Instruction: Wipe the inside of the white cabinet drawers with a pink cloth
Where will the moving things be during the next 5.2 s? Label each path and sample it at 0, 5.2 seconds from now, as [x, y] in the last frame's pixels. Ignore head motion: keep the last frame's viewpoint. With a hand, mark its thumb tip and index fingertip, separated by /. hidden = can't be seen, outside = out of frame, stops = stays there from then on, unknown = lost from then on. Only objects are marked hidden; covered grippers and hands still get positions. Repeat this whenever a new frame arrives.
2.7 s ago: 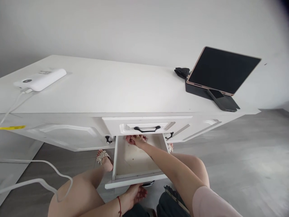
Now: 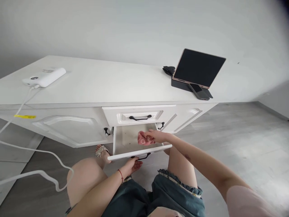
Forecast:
pink patterned cloth: [145, 139] [179, 131]
white drawer with black handle: [140, 151] [137, 133]
left hand: [140, 158]/[140, 159] [134, 137]/[133, 136]
right hand: [153, 142]/[146, 139] [182, 127]/[179, 126]

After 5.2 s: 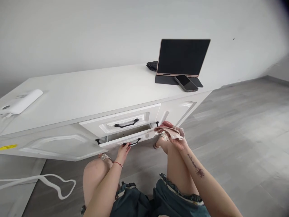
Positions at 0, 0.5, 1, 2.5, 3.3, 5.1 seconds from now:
pink patterned cloth: [170, 131] [163, 139] [155, 147] [144, 213] outside [181, 167]
white drawer with black handle: [124, 121] [124, 121] [124, 121] [124, 121] [124, 121] [127, 131]
white drawer with black handle: [131, 139] [130, 132] [130, 144] stops
left hand: [128, 143]/[127, 143] [127, 136]/[126, 135] [134, 142]/[136, 144] [134, 205]/[134, 189] [118, 216]/outside [125, 139]/[123, 140]

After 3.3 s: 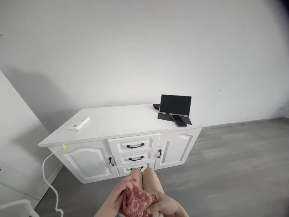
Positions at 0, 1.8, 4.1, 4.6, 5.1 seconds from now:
pink patterned cloth: [137, 201] [169, 174] [131, 151] [137, 148] [142, 145]
white drawer with black handle: [135, 145] [136, 151] [138, 175] stops
left hand: [130, 188]/[133, 194] [135, 156]/[133, 156] [136, 183]/[134, 188] stops
right hand: [149, 215]/[140, 204] [172, 171]/[169, 169] [133, 158]/[128, 152] unknown

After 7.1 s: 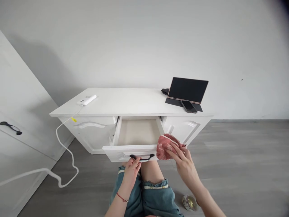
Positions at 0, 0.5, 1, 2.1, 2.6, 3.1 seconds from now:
pink patterned cloth: [166, 146] [145, 150] [123, 153] [151, 162] [112, 159] [140, 151]
left hand: [138, 157]/[138, 158] [139, 155]/[138, 151] [138, 153]/[136, 149] [139, 160]/[137, 159] [112, 173]/[109, 174] [141, 159]/[139, 153]

